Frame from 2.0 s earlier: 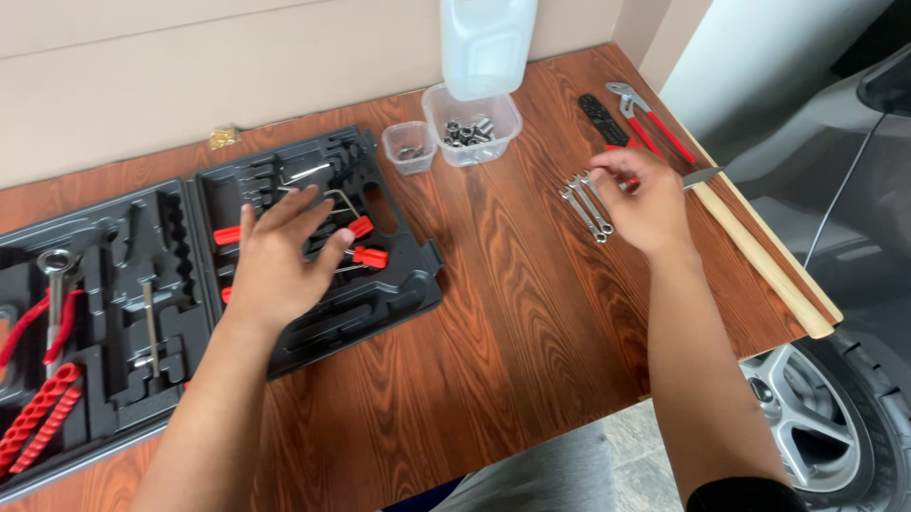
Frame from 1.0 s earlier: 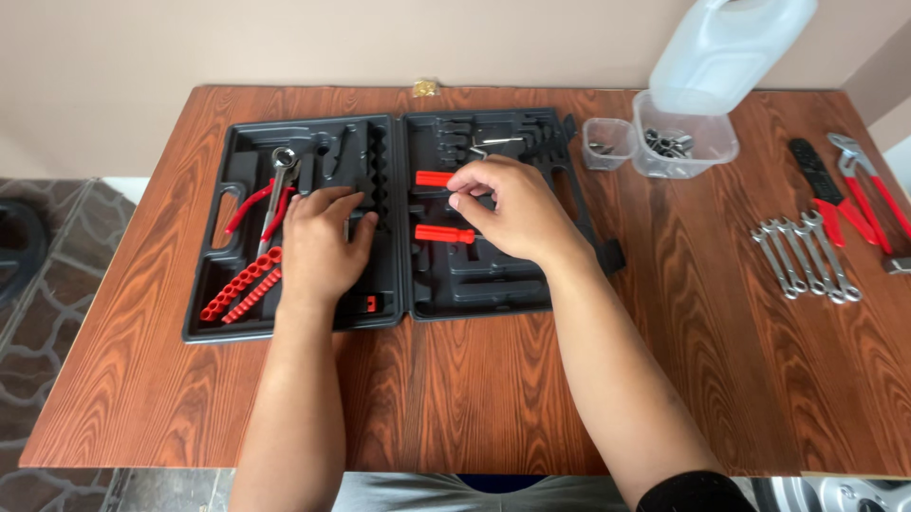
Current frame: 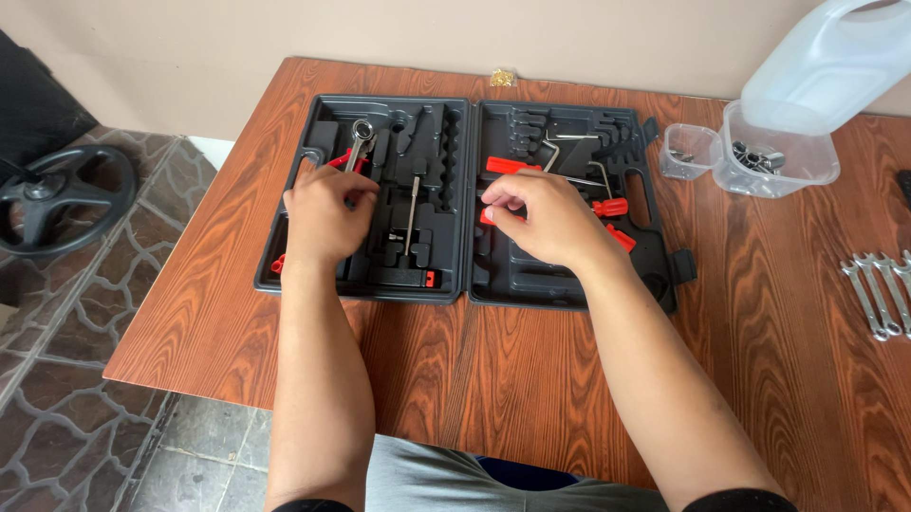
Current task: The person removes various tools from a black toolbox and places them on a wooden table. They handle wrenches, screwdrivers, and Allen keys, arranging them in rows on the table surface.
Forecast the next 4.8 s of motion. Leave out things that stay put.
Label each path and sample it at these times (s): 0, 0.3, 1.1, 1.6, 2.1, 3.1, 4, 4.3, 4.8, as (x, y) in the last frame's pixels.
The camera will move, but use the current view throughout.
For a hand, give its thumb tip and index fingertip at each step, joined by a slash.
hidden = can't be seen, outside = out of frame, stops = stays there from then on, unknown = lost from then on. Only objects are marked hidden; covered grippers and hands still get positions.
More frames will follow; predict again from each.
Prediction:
small metal socket: (396, 238) (396, 238) hidden hidden (439, 176) (495, 193) (515, 190) (513, 197) (538, 206)
left hand: (369, 194)/(372, 186) (384, 237)/(380, 235) (403, 238)/(387, 235) (400, 236)/(385, 230) (428, 182)/(427, 176) (490, 202)/(486, 187) (500, 212)/(494, 196) (506, 212)/(500, 201) (531, 219)/(528, 206)
right hand: (488, 214)/(487, 200) (482, 216)/(482, 205) (473, 223)/(473, 214) (469, 225)/(467, 215) (476, 207)/(472, 196) (504, 193)/(499, 186) (519, 189)/(510, 181) (521, 197)/(512, 187) (548, 209)/(542, 197)

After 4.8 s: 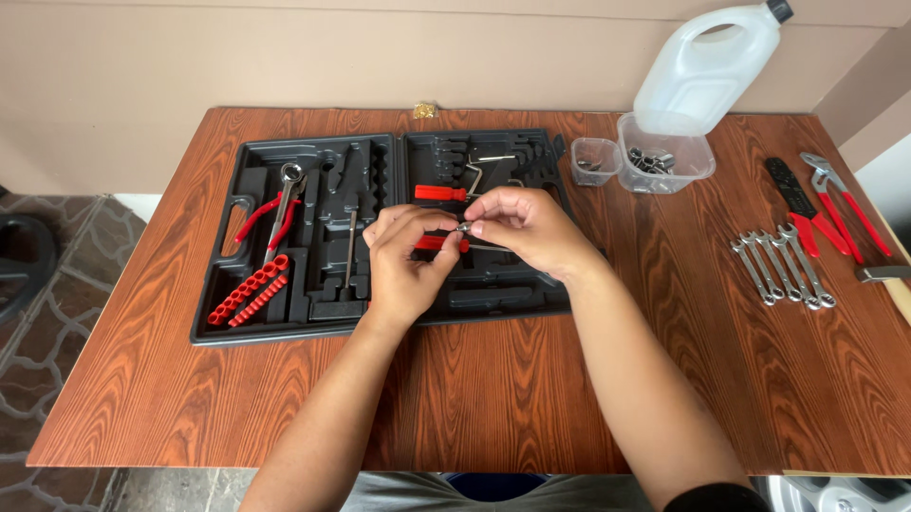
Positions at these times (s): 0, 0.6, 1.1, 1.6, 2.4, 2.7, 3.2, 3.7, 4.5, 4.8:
small metal socket: (464, 226) (610, 203) (676, 159) hidden hidden hidden hidden hidden hidden hidden
stubby red screwdriver: (531, 221) (531, 221) (531, 221) (531, 221) (531, 221) (521, 226) (524, 225) (538, 209) (495, 227) (494, 222)
left hand: (458, 239)/(452, 228) (603, 211)/(605, 191) (606, 213)/(601, 196) (515, 208)/(510, 193) (455, 233)/(450, 225) (452, 234)/(447, 227) (453, 235)/(449, 229) (456, 236)/(454, 230) (457, 228)/(460, 223) (456, 222)/(453, 214)
right hand: (473, 228)/(468, 218) (615, 206)/(609, 199) (689, 164)/(688, 156) (683, 155)/(684, 145) (540, 248)/(540, 229) (533, 233)/(531, 218) (533, 229)/(524, 214) (543, 220)/(542, 204) (501, 241)/(493, 216) (493, 239)/(490, 210)

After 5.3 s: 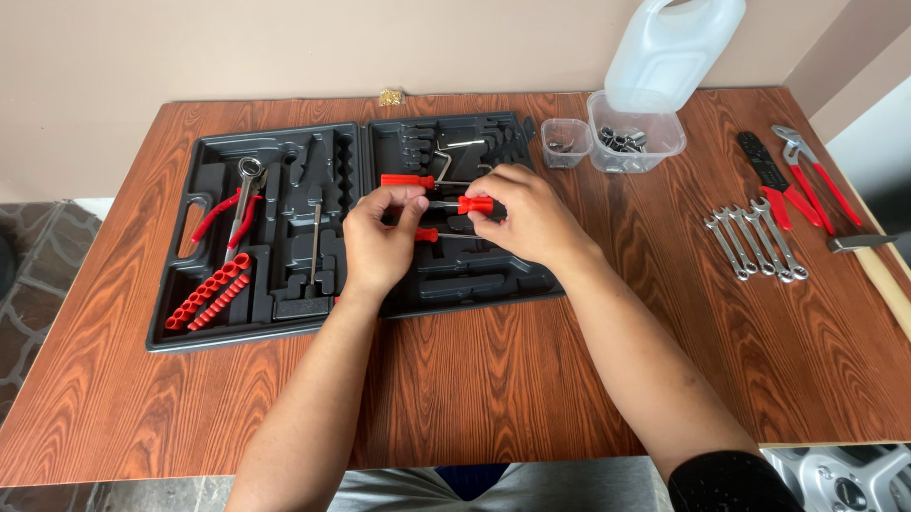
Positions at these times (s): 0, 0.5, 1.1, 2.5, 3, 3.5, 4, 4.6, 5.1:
stubby red screwdriver: (471, 205) (490, 180) (507, 173) (690, 201) (692, 188) (697, 193) stops
stubby red screwdriver: (509, 230) (509, 230) (509, 230) (509, 230) (509, 230) (509, 230) (509, 230) (504, 225) (476, 211)
left hand: (422, 202)/(419, 192) (413, 192)/(411, 186) (418, 196)/(416, 190) (456, 211)/(452, 203) (458, 212)/(455, 205) (457, 211)/(453, 204) (451, 212)/(449, 207) (446, 217)/(447, 210) (436, 208)/(435, 186)
right hand: (470, 217)/(472, 197) (504, 180)/(494, 176) (521, 173)/(498, 172) (687, 211)/(698, 202) (688, 197)/(700, 187) (702, 184)/(707, 183) (614, 179)/(617, 166) (508, 239)/(510, 219) (484, 222)/(476, 210)

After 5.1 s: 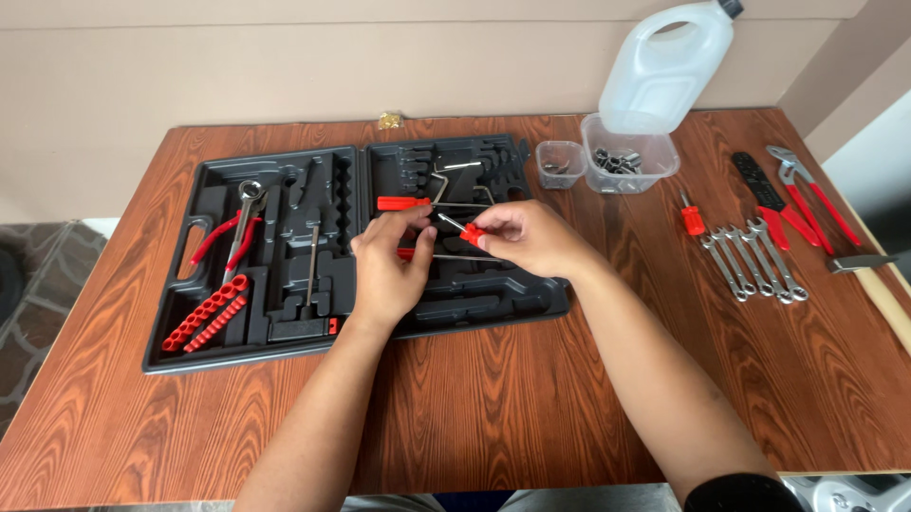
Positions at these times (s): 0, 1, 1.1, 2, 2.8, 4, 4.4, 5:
stubby red screwdriver: (471, 233) (472, 229) (471, 229) (486, 212) (490, 222) (677, 204) stops
left hand: (430, 233)/(429, 211) (431, 226)/(429, 217) (430, 225)/(426, 210) (426, 229)/(425, 210) (458, 258)/(418, 190) (457, 244)/(426, 202) (457, 246)/(428, 203) (428, 240)/(419, 210)
right hand: (479, 244)/(471, 233) (473, 245)/(470, 220) (473, 241)/(470, 220) (498, 210)/(479, 201) (488, 233)/(488, 214) (670, 215)/(683, 205) (667, 215)/(681, 200) (618, 200)/(627, 197)

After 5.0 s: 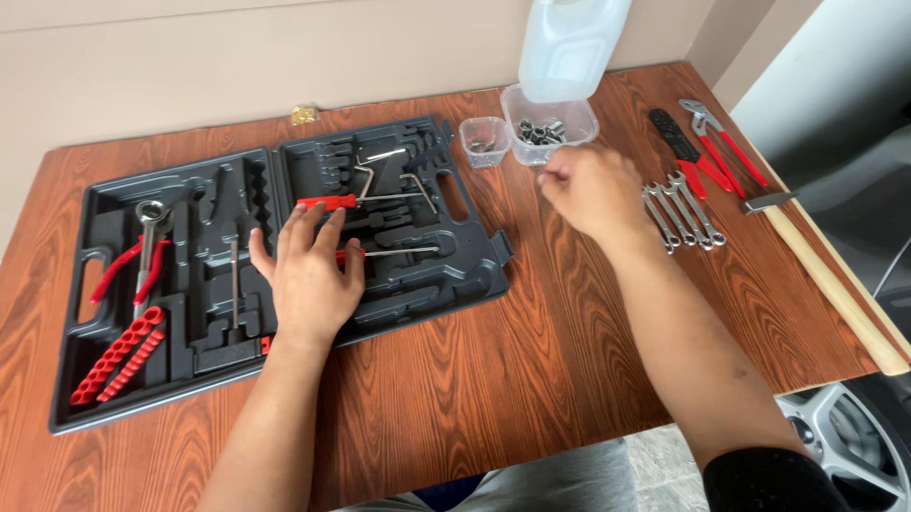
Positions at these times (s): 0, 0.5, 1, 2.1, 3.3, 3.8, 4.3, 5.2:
long red screwdriver: (364, 255) (364, 255) (358, 255) (377, 213) (390, 228) (379, 213) (383, 207) (380, 217)
left hand: (352, 245)/(338, 215) (342, 245)/(329, 223) (331, 271)/(339, 253) (364, 234)/(349, 209) (306, 209)/(311, 206) (274, 203)/(296, 205) (295, 211)/(298, 197) (304, 212)/(300, 189)
right hand: (541, 178)/(550, 174) (411, 224)/(415, 210) (407, 224)/(410, 208) (378, 216)/(380, 213) (398, 242)/(390, 220) (412, 225)/(404, 203) (417, 218)/(406, 196) (415, 228)/(404, 202)

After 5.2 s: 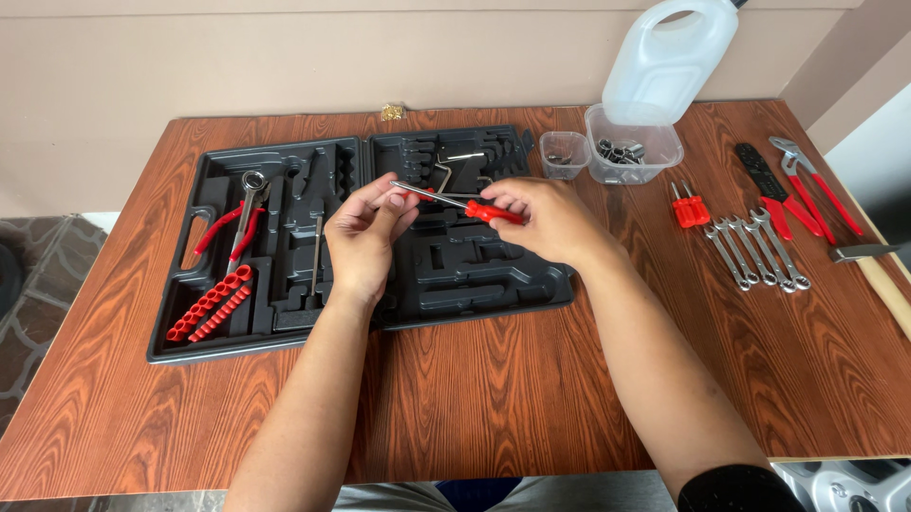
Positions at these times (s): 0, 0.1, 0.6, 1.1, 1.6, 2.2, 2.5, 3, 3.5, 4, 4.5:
long red screwdriver: (470, 209) (471, 212) (564, 195) (702, 231) (694, 222) (668, 213) stops
long red screwdriver: (430, 193) (430, 193) (430, 193) (430, 193) (430, 193) (430, 193) (430, 193) (427, 192) (418, 168) (509, 167) (494, 205)
left hand: (396, 196)/(394, 176) (400, 197)/(395, 172) (406, 199)/(408, 180) (410, 202)/(416, 188) (410, 204)/(418, 195) (400, 200)/(409, 191) (383, 196)/(389, 185) (353, 190)/(346, 178) (359, 188)/(355, 176) (399, 197)/(400, 180) (430, 222)/(428, 205)
right hand: (493, 225)/(486, 200) (492, 229)/(485, 206) (569, 229)/(566, 208) (684, 260)/(690, 249) (672, 248)/(681, 241) (671, 229)/(686, 225) (599, 213)/(609, 203) (414, 203)/(409, 180) (406, 177)/(402, 162) (531, 146)/(539, 115) (538, 197)/(544, 179)

